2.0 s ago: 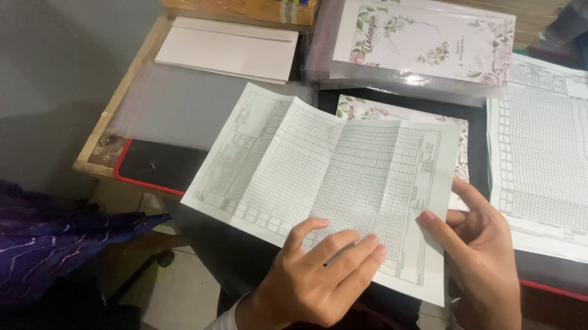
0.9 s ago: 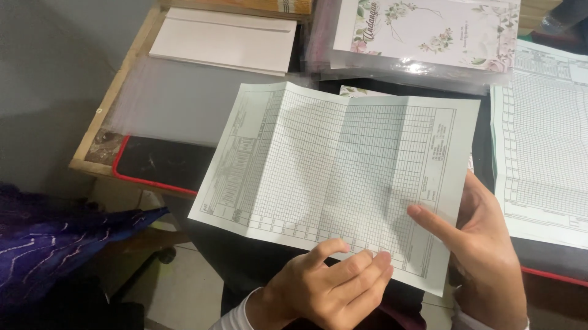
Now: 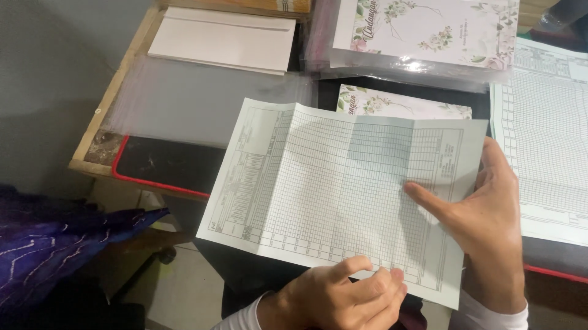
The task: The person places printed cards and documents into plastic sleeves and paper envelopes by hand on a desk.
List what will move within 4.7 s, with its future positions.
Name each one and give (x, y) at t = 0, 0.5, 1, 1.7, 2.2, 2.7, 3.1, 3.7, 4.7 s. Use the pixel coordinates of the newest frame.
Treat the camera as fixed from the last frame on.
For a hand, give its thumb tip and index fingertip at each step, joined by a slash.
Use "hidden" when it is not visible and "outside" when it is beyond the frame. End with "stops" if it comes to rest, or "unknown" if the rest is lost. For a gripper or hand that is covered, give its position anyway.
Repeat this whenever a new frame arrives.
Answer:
pale green grid form sheet: (344, 195) (365, 203) (376, 202) (381, 199) (380, 196) (381, 193) (380, 195) (381, 193) (380, 179)
left hand: (398, 276)/(391, 289) (405, 303)/(403, 306) (406, 304)/(406, 312) (400, 302)/(399, 311) (409, 313)/(408, 320) (330, 221)/(338, 225) (339, 230)/(345, 235) (356, 224)/(357, 229) (369, 221)/(375, 216)
right hand: (405, 186)/(448, 145) (439, 169)/(492, 120) (457, 167)/(499, 128) (468, 154)/(503, 128) (480, 155)/(501, 141) (477, 157)/(493, 147) (477, 159)/(488, 150) (502, 148)/(517, 139) (387, 195)/(389, 140)

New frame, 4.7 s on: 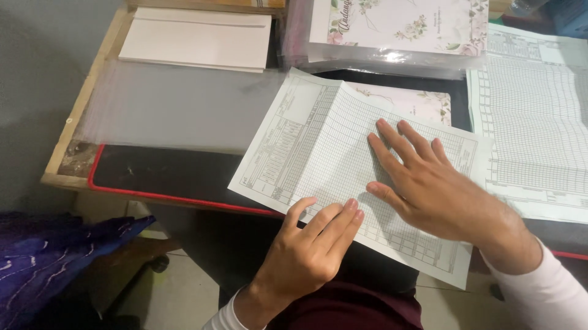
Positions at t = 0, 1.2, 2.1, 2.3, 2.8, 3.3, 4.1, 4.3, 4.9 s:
pale green grid form sheet: (362, 176) (353, 174) (345, 178) (348, 179) (353, 182) (352, 180) (354, 180) stops
left hand: (353, 219)/(358, 214) (290, 204)/(288, 204) (308, 224)/(287, 206) (313, 227)/(282, 211) (302, 180)/(310, 125) (311, 175)/(322, 124) stops
right hand: (370, 192)/(369, 136) (358, 176)/(348, 124) (324, 163)/(314, 108) (324, 168)/(315, 107) (323, 173)/(322, 103) (325, 175)/(320, 106) (370, 199)/(357, 134) (380, 205)/(368, 140) (400, 218)/(392, 149)

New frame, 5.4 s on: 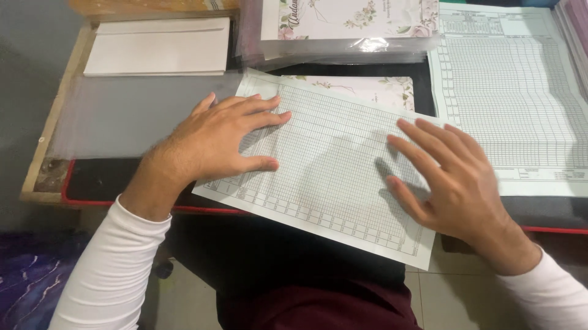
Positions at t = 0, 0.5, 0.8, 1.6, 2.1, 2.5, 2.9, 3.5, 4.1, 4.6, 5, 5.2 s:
pale green grid form sheet: (320, 168) (328, 166) (328, 166) (366, 172) (408, 208) (543, 211) (551, 152) (528, 106) (523, 101) (521, 98) (519, 103) (519, 105)
left hand: (277, 168)/(289, 117) (278, 168)/(290, 117) (313, 205)/(322, 132) (383, 223)/(388, 219) (443, 273)/(443, 272) (484, 242)/(486, 240) (492, 222)/(508, 213) (466, 211)/(476, 188) (492, 236)/(502, 173) (493, 244)/(496, 179) (496, 240)/(518, 174) (491, 203)/(517, 174)
right hand: (388, 179)/(391, 138) (463, 168)/(476, 138) (463, 168)/(475, 138) (462, 198)/(510, 161) (521, 229)/(511, 226) outside outside (557, 183)/(549, 152) (512, 183)/(535, 144) (512, 172)/(522, 148) (525, 162)/(513, 149) (508, 152)/(503, 121)

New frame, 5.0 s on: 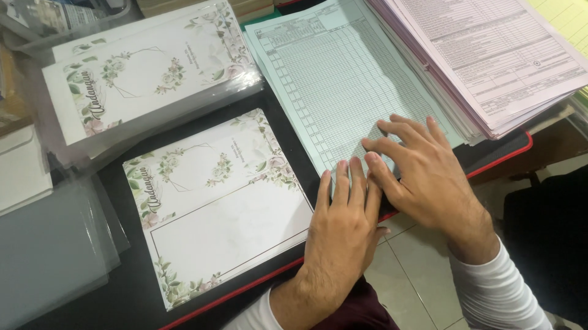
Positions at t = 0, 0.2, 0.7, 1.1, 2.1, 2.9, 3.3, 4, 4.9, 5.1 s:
folded floral invitation card: (158, 72) (158, 72) (158, 72) (158, 72) (158, 72) (158, 72) (158, 72) (158, 72) (218, 84) (243, 49)
white paper envelope: hidden hidden hidden hidden hidden hidden hidden hidden (132, 147) (155, 98)
clear plastic sleeve: (149, 79) (149, 79) (149, 79) (149, 79) (149, 79) (149, 79) (149, 79) (149, 79) (184, 87) (230, 47)
left hand: (388, 228)/(371, 168) (365, 201)/(370, 169) (364, 204)/(370, 169) (361, 197)/(369, 168) (362, 193)/(370, 170) (364, 192)/(365, 174) (354, 259)/(335, 212) (164, 132)/(135, 98) (23, 97)/outside outside
right hand: (367, 159)/(361, 144) (351, 155)/(342, 122) (294, 95)/(291, 61) (279, 84)/(278, 35) (272, 64)/(279, 17) (279, 49)/(280, 15) (277, 49)/(278, 15) (270, 49)/(270, 16) (272, 58)/(279, 62) (293, 18)/(325, 39)

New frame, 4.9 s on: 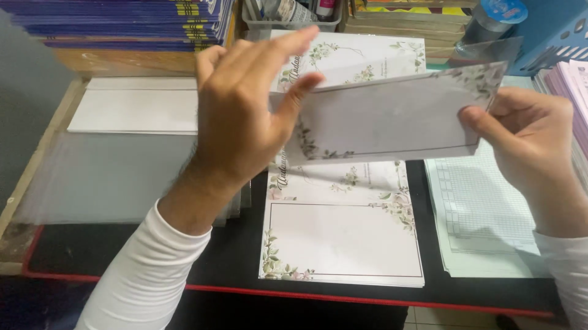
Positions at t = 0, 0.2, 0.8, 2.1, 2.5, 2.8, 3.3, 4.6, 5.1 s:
folded floral invitation card: (397, 115) (426, 93) (439, 88) (374, 65) (335, 55) (338, 175) (360, 212) stops
white paper envelope: (290, 133) (319, 100) (332, 95) (279, 53) (201, 72) (287, 108) (334, 233) stops
clear plastic sleeve: (390, 110) (414, 87) (430, 80) (538, 42) (525, 43) (483, 60) (432, 80) (94, 209) (90, 203)
left hand: (322, 80)/(313, 38) (282, 54)/(274, 53) (315, 90)/(316, 84) (293, 67)/(295, 58) (219, 22)/(212, 41) (301, 119)/(306, 114) (336, 135)/(349, 94) (69, 241)/(91, 219) (89, 234)/(97, 214)
right hand: (467, 114)/(467, 119) (494, 86)/(516, 116) (506, 86)/(527, 106) (523, 72)/(514, 68) (552, 62)/(545, 64) (548, 65)/(542, 67) (502, 84)/(492, 81) unknown

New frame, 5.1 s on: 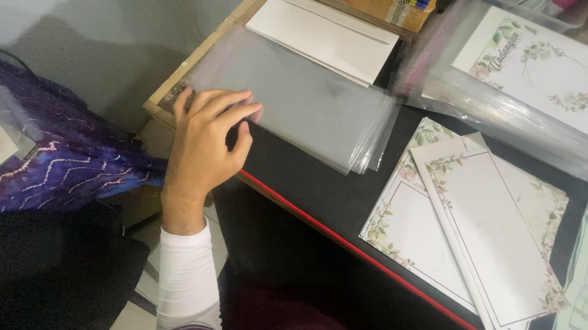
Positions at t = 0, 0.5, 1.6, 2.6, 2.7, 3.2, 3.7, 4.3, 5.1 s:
folded floral invitation card: (493, 234) (493, 234) (506, 234) outside outside (569, 208) (550, 223) outside outside
white paper envelope: (452, 240) (452, 240) (430, 158) (490, 209) (473, 202) (413, 129) (353, 121) (379, 139) (378, 136)
clear plastic sleeve: (289, 99) (321, 96) stops
left hand: (246, 126)/(260, 112) (268, 126)/(274, 119) (443, 227)/(448, 183) (387, 186)/(391, 157) (388, 186)/(395, 159) (332, 147)/(334, 128) (286, 142)/(288, 116) (454, 275)/(468, 245) (401, 210)/(396, 169)

